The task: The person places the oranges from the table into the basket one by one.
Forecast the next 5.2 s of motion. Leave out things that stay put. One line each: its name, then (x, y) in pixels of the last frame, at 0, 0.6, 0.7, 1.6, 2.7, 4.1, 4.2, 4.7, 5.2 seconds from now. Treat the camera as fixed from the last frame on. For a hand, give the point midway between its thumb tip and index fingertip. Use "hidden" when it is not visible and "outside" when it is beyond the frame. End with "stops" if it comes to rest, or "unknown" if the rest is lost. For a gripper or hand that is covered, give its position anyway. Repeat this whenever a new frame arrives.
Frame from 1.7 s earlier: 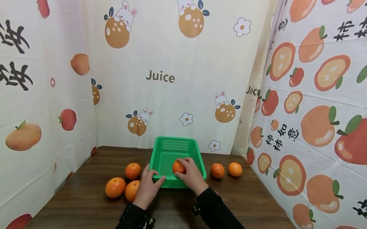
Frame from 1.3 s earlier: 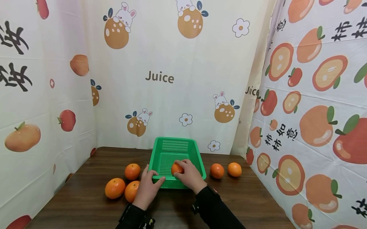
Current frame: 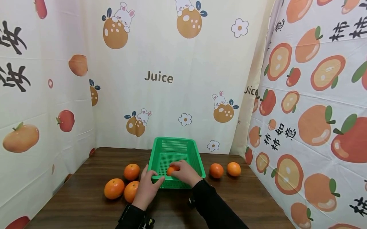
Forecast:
right hand: (170, 171) (169, 173) (169, 173) (168, 173) (167, 174) (188, 166) (191, 166) (204, 166) (208, 165)

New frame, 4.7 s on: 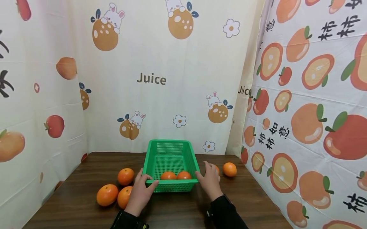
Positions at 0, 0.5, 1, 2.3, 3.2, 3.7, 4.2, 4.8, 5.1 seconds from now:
orange: (214, 170) (214, 170) (214, 170) (211, 170) (213, 174) (213, 175) (211, 168) (206, 159) (203, 157)
right hand: (200, 168) (203, 167) (204, 167) (206, 170) (210, 175) (209, 176) (208, 168) (203, 158) (200, 155)

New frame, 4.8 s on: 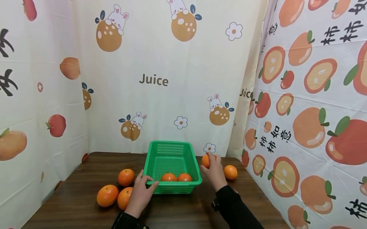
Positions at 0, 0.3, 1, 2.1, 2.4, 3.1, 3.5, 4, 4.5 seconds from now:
orange: (208, 162) (204, 159) (197, 161) (192, 158) (191, 159) (188, 161) (186, 163) (186, 165) (185, 166)
right hand: (204, 160) (201, 157) (192, 159) (187, 158) (186, 158) (183, 162) (182, 164) (181, 167) (181, 167)

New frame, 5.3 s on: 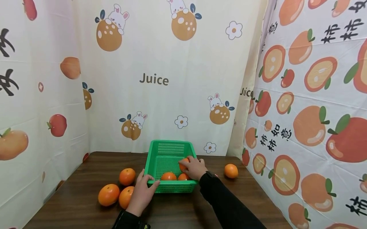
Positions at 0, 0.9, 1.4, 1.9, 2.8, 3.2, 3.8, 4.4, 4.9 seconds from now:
right hand: (180, 167) (181, 169) (181, 169) (181, 169) (190, 160) (193, 163) (205, 168) (213, 165) (220, 165)

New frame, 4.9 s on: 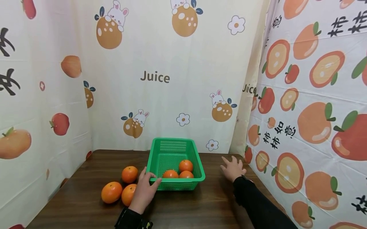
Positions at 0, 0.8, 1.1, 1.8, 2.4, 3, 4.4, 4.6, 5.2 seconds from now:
orange: (234, 170) (234, 173) (230, 177) (225, 182) (222, 186) (221, 188) (218, 176) (217, 174) (214, 170)
right hand: (222, 163) (228, 171) (224, 177) (218, 182) (214, 186) (214, 188) (211, 178) (210, 175) (207, 170)

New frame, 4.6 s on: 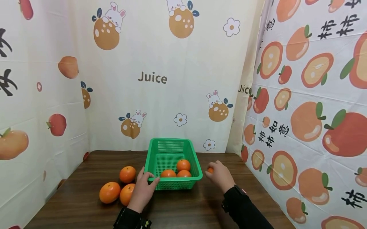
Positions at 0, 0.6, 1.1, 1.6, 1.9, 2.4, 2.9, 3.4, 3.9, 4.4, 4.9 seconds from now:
orange: (214, 172) (211, 168) (205, 162) (200, 158) (197, 156) (191, 156) (185, 158) (182, 156) (179, 155) stops
right hand: (207, 173) (205, 168) (199, 163) (193, 159) (190, 159) (184, 159) (180, 156) (178, 155) (175, 155) (173, 154) (171, 156)

